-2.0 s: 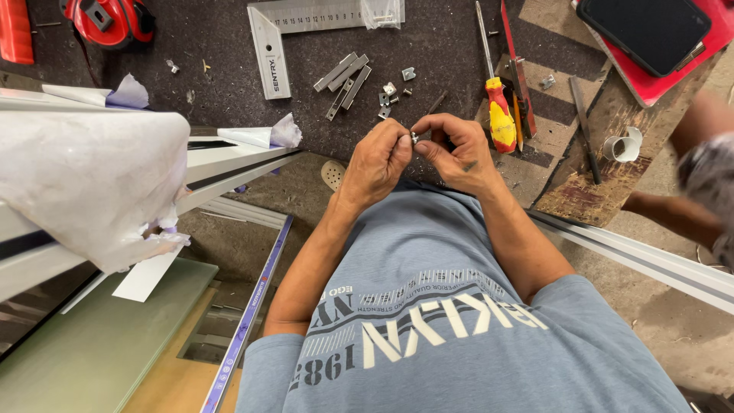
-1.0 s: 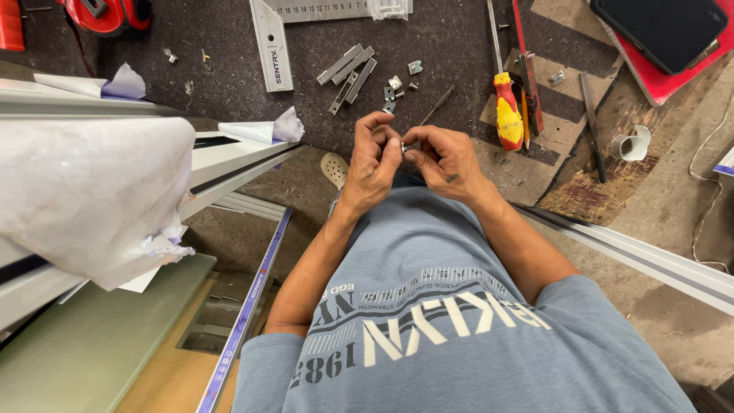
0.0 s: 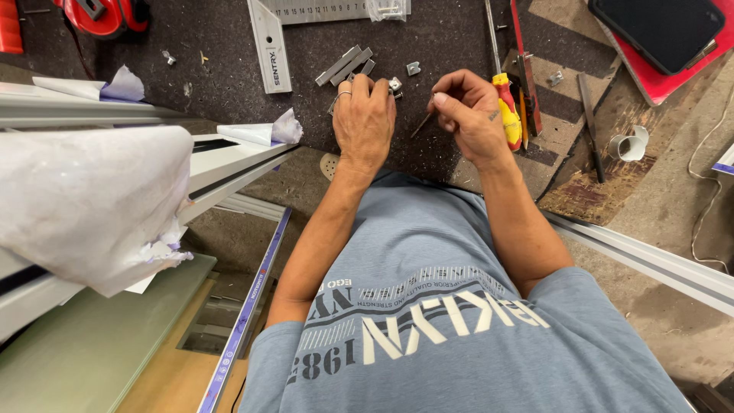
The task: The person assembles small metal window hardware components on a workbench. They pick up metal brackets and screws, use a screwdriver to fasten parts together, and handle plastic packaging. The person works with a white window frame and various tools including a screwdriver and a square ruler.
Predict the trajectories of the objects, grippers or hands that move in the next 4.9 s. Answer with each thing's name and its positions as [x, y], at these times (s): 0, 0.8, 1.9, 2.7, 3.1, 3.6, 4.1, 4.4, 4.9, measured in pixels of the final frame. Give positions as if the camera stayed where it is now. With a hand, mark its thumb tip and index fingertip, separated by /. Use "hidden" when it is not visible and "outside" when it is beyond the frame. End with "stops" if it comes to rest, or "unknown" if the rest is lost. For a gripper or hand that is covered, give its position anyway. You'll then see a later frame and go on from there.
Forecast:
small metal clip: [397, 108] [410, 110] [411, 115] [408, 113] [409, 115] [387, 114] [409, 115] stops
small screw: [435, 96] [415, 111] [415, 116] [412, 114] [413, 116] hidden hidden hidden hidden
left hand: [391, 97]/[383, 90] [405, 118]/[407, 103] [406, 128]/[407, 111] [406, 126]/[404, 107] [405, 129]/[397, 109] [387, 115]/[392, 94] [403, 119]/[406, 99] [407, 129]/[407, 107] [410, 129]/[406, 107]
right hand: [436, 98]/[439, 92] [415, 115]/[418, 108] [418, 110]/[422, 123] [423, 112]/[416, 115] [422, 111]/[417, 122] [603, 113]/[581, 114] [426, 118]/[429, 103] [419, 114]/[420, 115] [421, 113]/[419, 116]

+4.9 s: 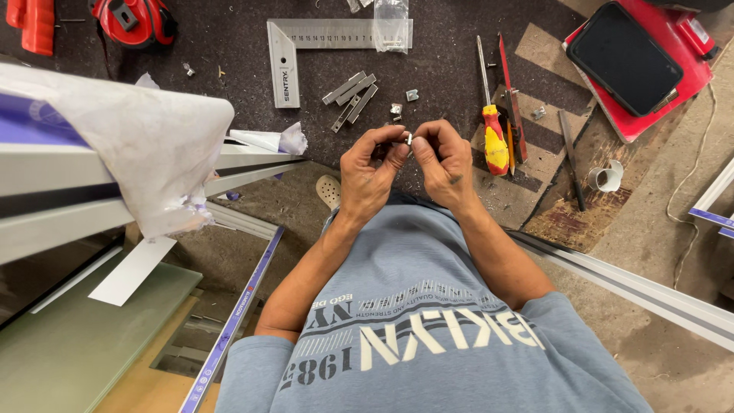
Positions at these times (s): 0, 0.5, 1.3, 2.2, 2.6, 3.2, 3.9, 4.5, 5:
small metal clip: [409, 139] [410, 144] [405, 149] [406, 151] [412, 150] [405, 160] stops
left hand: [408, 150]/[405, 130] [410, 156]/[402, 127] [407, 159]/[406, 143] [405, 161]/[401, 148] [411, 162]/[409, 149] [400, 154]/[398, 169] [395, 152]/[397, 171] [397, 159]/[398, 174] [400, 160]/[401, 164]
right hand: [418, 136]/[416, 139] [418, 139]/[412, 147] [410, 143]/[407, 149] [409, 156]/[409, 146] [410, 157]/[409, 145] [406, 170]/[405, 151] [405, 171]/[408, 155] stops

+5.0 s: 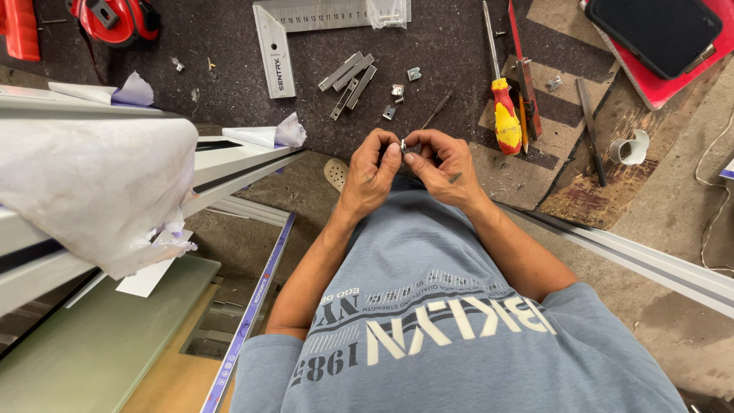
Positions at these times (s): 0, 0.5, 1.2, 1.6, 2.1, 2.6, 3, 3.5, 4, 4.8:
small metal clip: [404, 146] [405, 144] [387, 140] hidden hidden hidden hidden hidden hidden hidden
small metal clip: [390, 111] [390, 111] [390, 111] [392, 110] [400, 119] [412, 122] [413, 127] [427, 124] [429, 129] [425, 131]
left hand: [398, 145]/[400, 149] [397, 144]/[395, 152] [357, 118]/[388, 114] [400, 117]/[388, 100] [401, 126]/[397, 121] [406, 129]/[412, 118] [409, 136]/[415, 116] [421, 139]/[423, 117] [421, 138]/[423, 115] [418, 126]/[423, 106]
right hand: [406, 157]/[407, 144] [408, 155]/[409, 144] [437, 98]/[437, 88] [415, 97]/[416, 90] [424, 138]/[428, 130] [420, 130]/[423, 122] [416, 134]/[423, 125] [419, 124]/[433, 135] [429, 128]/[434, 126] [430, 121]/[435, 111]

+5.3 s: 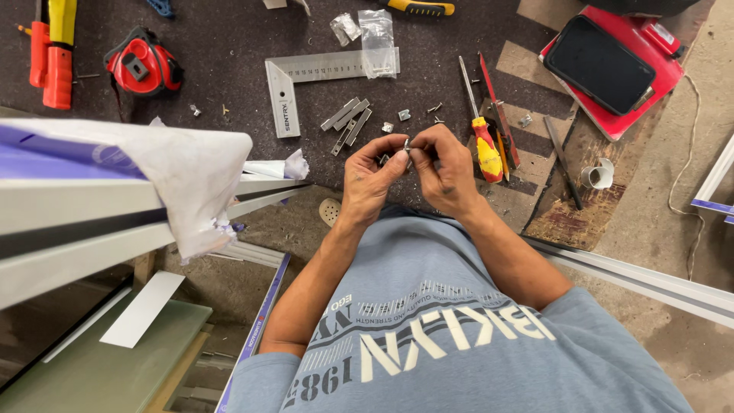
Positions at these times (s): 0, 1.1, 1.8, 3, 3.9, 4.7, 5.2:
small metal clip: [406, 145] [414, 161] stops
left hand: [403, 157]/[406, 139] [412, 167]/[413, 165] [407, 164]/[411, 171] [407, 162]/[411, 169] stops
right hand: [414, 149]/[418, 148] [414, 172]/[418, 150] [413, 172]/[427, 133] [415, 169]/[429, 135] [420, 162]/[430, 123] [418, 166]/[441, 122] [418, 166]/[443, 122]

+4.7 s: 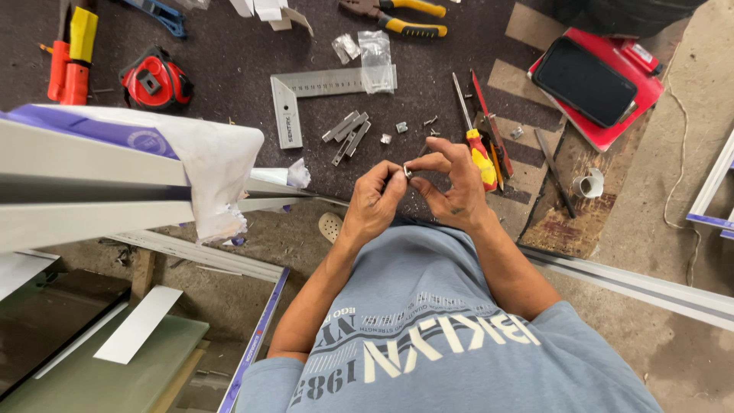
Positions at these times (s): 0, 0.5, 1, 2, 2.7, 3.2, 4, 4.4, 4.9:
red and yellow screwdriver: [474, 139] [474, 139] [474, 139] [470, 138] [451, 188] [449, 187] [453, 181] [445, 144] [448, 146]
small metal clip: [407, 171] [408, 174] [406, 178] [383, 168] [365, 155] [366, 153] [344, 150] hidden hidden
small metal clip: [401, 127] [401, 127] [401, 127] [401, 127] [401, 127] [401, 127] [401, 127] [401, 127] [387, 120]
left hand: [401, 173]/[406, 179] [399, 177]/[402, 181] [397, 179]/[403, 184] [375, 167]/[389, 165] [356, 152]/[372, 150] [356, 152]/[375, 154] [341, 150]/[353, 146] [396, 141]/[385, 128] [388, 126]/[376, 125]
right hand: [412, 182]/[431, 141] [411, 182]/[434, 141] [409, 185]/[431, 143] [455, 176]/[476, 149] [480, 201]/[473, 187] [470, 206]/[461, 195] [470, 195]/[460, 184] [448, 172]/[456, 160] [503, 136]/[500, 125]

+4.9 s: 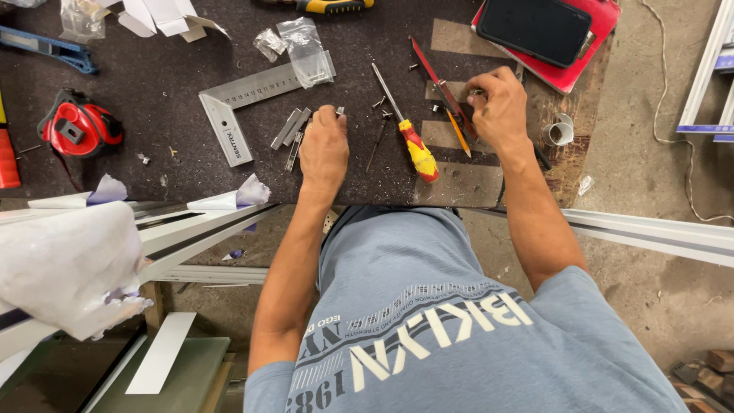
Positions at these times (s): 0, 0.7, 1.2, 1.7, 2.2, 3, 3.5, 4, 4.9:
small metal clip: hidden [343, 203] [319, 279] [312, 291] [313, 289] [258, 306] [266, 286] [311, 274] hidden
left hand: [346, 114]/[334, 115] [335, 169]/[346, 186] [315, 260]/[325, 260] [306, 278]/[312, 273] [303, 272]/[311, 262] [245, 292]/[247, 284] [258, 272]/[263, 264] [303, 258]/[316, 254] [306, 190]/[316, 176]
right hand: [476, 95]/[470, 83] [435, 134]/[446, 122] [467, 90]/[470, 79] [434, 68]/[432, 61] [355, 122]/[349, 117] [119, 152]/[108, 148] [308, 111]/[306, 102] [370, 129]/[363, 114] [360, 118]/[354, 112]

